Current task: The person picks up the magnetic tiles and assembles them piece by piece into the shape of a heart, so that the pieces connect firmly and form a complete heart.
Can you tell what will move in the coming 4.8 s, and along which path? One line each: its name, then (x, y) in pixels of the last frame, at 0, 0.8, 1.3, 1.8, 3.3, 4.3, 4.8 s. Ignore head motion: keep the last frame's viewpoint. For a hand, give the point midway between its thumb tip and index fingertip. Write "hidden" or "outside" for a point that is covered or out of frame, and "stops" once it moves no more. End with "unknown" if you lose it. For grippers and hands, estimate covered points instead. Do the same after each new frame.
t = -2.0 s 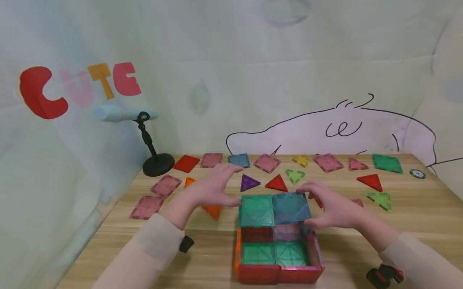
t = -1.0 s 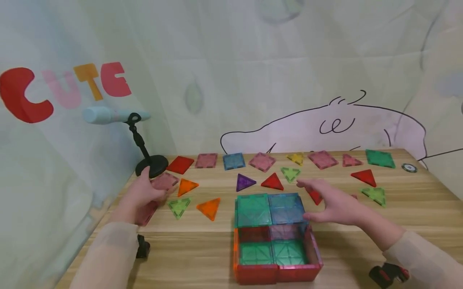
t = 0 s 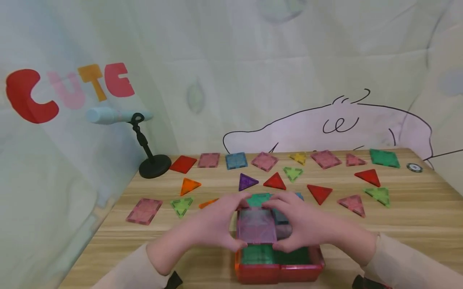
pink square tile: (256, 226) (258, 245) stops
pink square tile: (144, 211) (151, 207) (152, 201) (255, 206) (299, 244) stops
light green triangle tile: (380, 195) (380, 195) (380, 195) (380, 195) (373, 197) (364, 207) (358, 212)
pink triangle tile: (353, 205) (353, 205) (353, 205) (353, 205) (353, 205) (328, 197) (339, 208)
red triangle tile: (319, 193) (319, 193) (319, 193) (319, 193) (319, 193) (316, 189) (334, 193)
left hand: (242, 217) (160, 201) (148, 194) (243, 198) (249, 228) (245, 224) (238, 221)
right hand: (258, 224) (275, 215) (283, 206) (265, 207) (354, 200) (313, 198) unknown

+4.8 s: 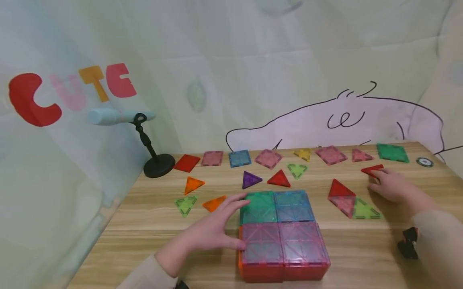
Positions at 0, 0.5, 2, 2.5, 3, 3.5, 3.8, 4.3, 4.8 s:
light green triangle tile: (365, 210) (364, 210) (369, 234) stops
pink triangle tile: (344, 206) (343, 204) (351, 220) stops
red triangle tile: (339, 190) (336, 188) (351, 203) stops
red triangle tile: (368, 170) (361, 168) (360, 168) (366, 174) (372, 180) (335, 180) (317, 176) (338, 180) (376, 187)
pink triangle tile: (360, 156) (360, 156) (360, 156) (360, 166) (360, 175) (322, 178) (305, 177) (327, 180) (361, 184)
light green triangle tile: (297, 170) (297, 170) (297, 170) (297, 170) (297, 170) (297, 170) (295, 169) (319, 169) (355, 171)
left hand: (242, 220) (241, 219) (237, 211) stops

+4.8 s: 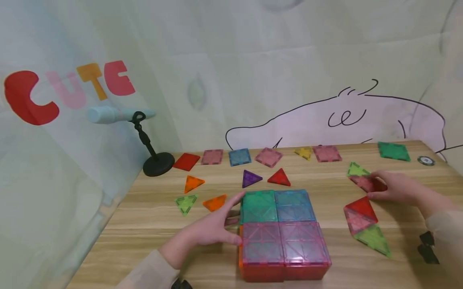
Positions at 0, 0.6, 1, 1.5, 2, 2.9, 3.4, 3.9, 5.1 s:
light green triangle tile: (373, 238) (373, 238) (365, 239) (347, 232) (353, 229) (349, 231) stops
pink triangle tile: (357, 222) (357, 222) (346, 223) (338, 212) (348, 208) stops
red triangle tile: (362, 207) (362, 207) (346, 208) (334, 200) stops
red triangle tile: (378, 186) (381, 188) (389, 190) (389, 190) (389, 190) (389, 190) hidden hidden (387, 229)
pink triangle tile: (362, 183) (366, 183) (369, 184) (369, 184) (369, 184) (369, 184) (369, 182) (370, 192) (380, 207)
light green triangle tile: (357, 170) (362, 172) (362, 172) (362, 172) (362, 172) (362, 172) (361, 171) (367, 182) (369, 196)
left hand: (237, 210) (236, 211) (237, 209) (247, 192) (259, 190) (251, 193) (252, 199) (250, 201) unknown
right hand: (356, 184) (357, 181) (333, 212) (321, 200) (334, 192) (332, 192) (352, 178) (354, 190) (367, 193)

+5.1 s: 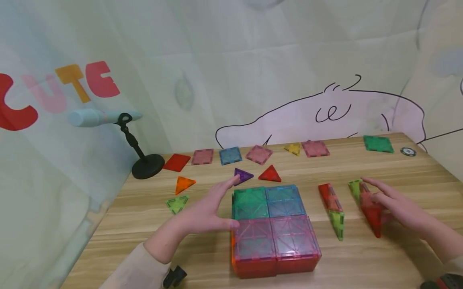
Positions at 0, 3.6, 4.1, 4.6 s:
green square tile: hidden hidden (409, 192) (394, 210)

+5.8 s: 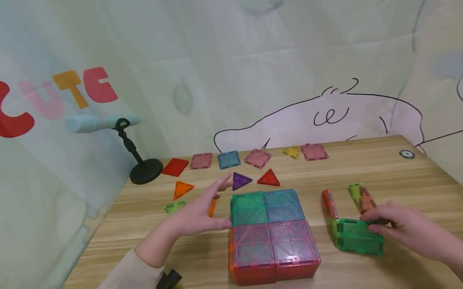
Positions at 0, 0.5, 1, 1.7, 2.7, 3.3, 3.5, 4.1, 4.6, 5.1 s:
red square tile: (175, 167) (175, 167) (175, 167) (175, 167) (174, 167) (148, 200) (150, 198) (161, 184) (248, 183) (283, 199)
left hand: (224, 194) (224, 195) (224, 195) (212, 192) (172, 174) (141, 196) (141, 198) (147, 178) (234, 174) (265, 196)
right hand: (354, 223) (358, 219) (356, 218) (359, 214) (390, 186) (389, 191) (388, 190) (388, 184) (299, 178) (275, 196)

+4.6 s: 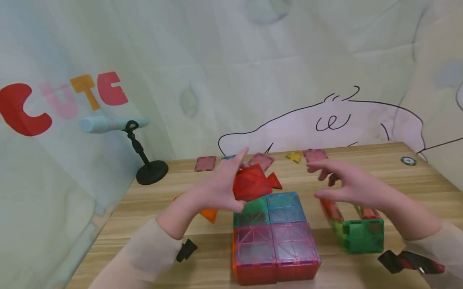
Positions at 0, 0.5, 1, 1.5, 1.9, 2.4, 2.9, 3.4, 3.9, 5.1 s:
red square tile: (251, 183) (285, 198) (294, 198) (352, 199) (353, 205) stops
pink square tile: (205, 164) (205, 164) (205, 164) (205, 164) (205, 164) (205, 164) (209, 174) (213, 175) (209, 167) (320, 182)
left hand: (237, 174) (267, 196) (276, 197) (223, 187) (201, 194) (202, 173) (203, 176) (207, 178) (203, 168) (270, 183)
right hand: (300, 180) (277, 197) (281, 197) (338, 198) (342, 202) (341, 199) (341, 200) (341, 199) (345, 192) (315, 179)

